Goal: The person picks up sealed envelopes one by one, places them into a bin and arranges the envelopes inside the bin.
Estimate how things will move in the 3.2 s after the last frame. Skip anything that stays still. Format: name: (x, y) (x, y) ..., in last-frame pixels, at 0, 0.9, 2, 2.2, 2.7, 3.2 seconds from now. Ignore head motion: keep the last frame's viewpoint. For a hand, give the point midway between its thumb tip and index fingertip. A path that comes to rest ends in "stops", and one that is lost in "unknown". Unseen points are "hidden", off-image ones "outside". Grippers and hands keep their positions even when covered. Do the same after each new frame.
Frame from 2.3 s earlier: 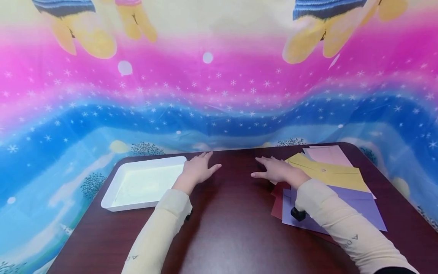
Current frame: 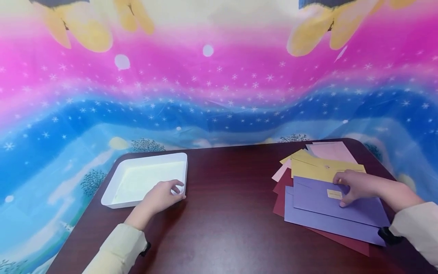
white plastic tray: (147, 179) (152, 179) (168, 178) (170, 178) (175, 179) (183, 179)
purple envelope with square sticker: (335, 199) (336, 199) (340, 198) (336, 193) (331, 186) (327, 184)
left hand: (186, 193) (187, 199) (196, 199) (198, 200) (204, 200) (212, 201)
right hand: (341, 196) (348, 197) (355, 195) (352, 189) (344, 178) (342, 177)

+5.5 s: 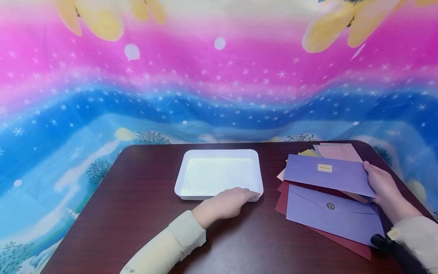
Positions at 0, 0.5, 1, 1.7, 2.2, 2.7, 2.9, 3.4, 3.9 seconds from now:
purple envelope with square sticker: hidden hidden (317, 168) (294, 160) (265, 168) (245, 165) (239, 166) (229, 168) (224, 173)
left hand: (253, 200) (253, 199) (218, 172) (184, 164) (184, 169) stops

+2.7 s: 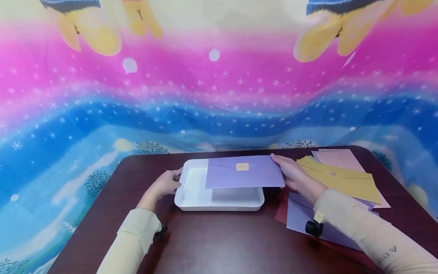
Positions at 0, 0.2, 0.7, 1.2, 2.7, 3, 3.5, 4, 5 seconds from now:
purple envelope with square sticker: (244, 172) (237, 174) (227, 176) (222, 181) stops
right hand: (274, 155) (266, 157) (255, 160) (249, 166) (251, 166) (252, 159) (262, 157) (296, 156) unknown

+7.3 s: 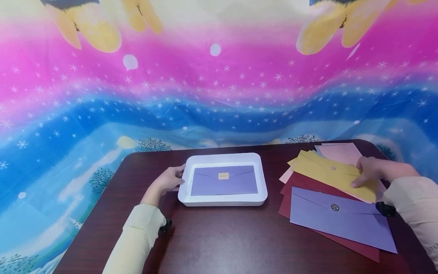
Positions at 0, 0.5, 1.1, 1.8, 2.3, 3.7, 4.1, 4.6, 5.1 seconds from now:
yellow envelope with round seal: hidden hidden (326, 176) (319, 167) (323, 169) (285, 163) (259, 172) (242, 168) (228, 171)

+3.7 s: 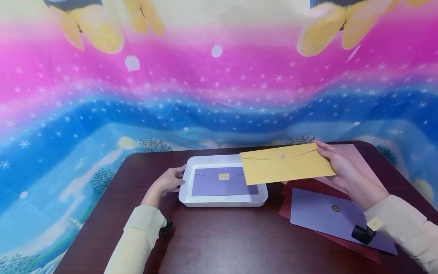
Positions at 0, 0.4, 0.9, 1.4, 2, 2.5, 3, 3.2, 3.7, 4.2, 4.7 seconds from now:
yellow envelope with round seal: (285, 164) (259, 172) (243, 169) (228, 172) (224, 177) (222, 179) stops
right hand: (317, 142) (292, 151) (276, 153) (263, 158) (256, 162) (253, 163) (257, 162) (259, 162) (260, 158) (272, 154) (293, 157)

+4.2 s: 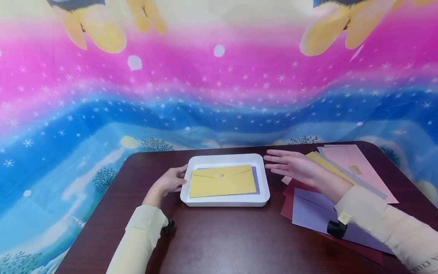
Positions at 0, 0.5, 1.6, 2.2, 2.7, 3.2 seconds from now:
purple envelope with round seal: (329, 214) (329, 214) (339, 216) (330, 204) stops
right hand: (274, 154) (296, 157) (329, 209) (322, 197) (349, 202) (357, 203)

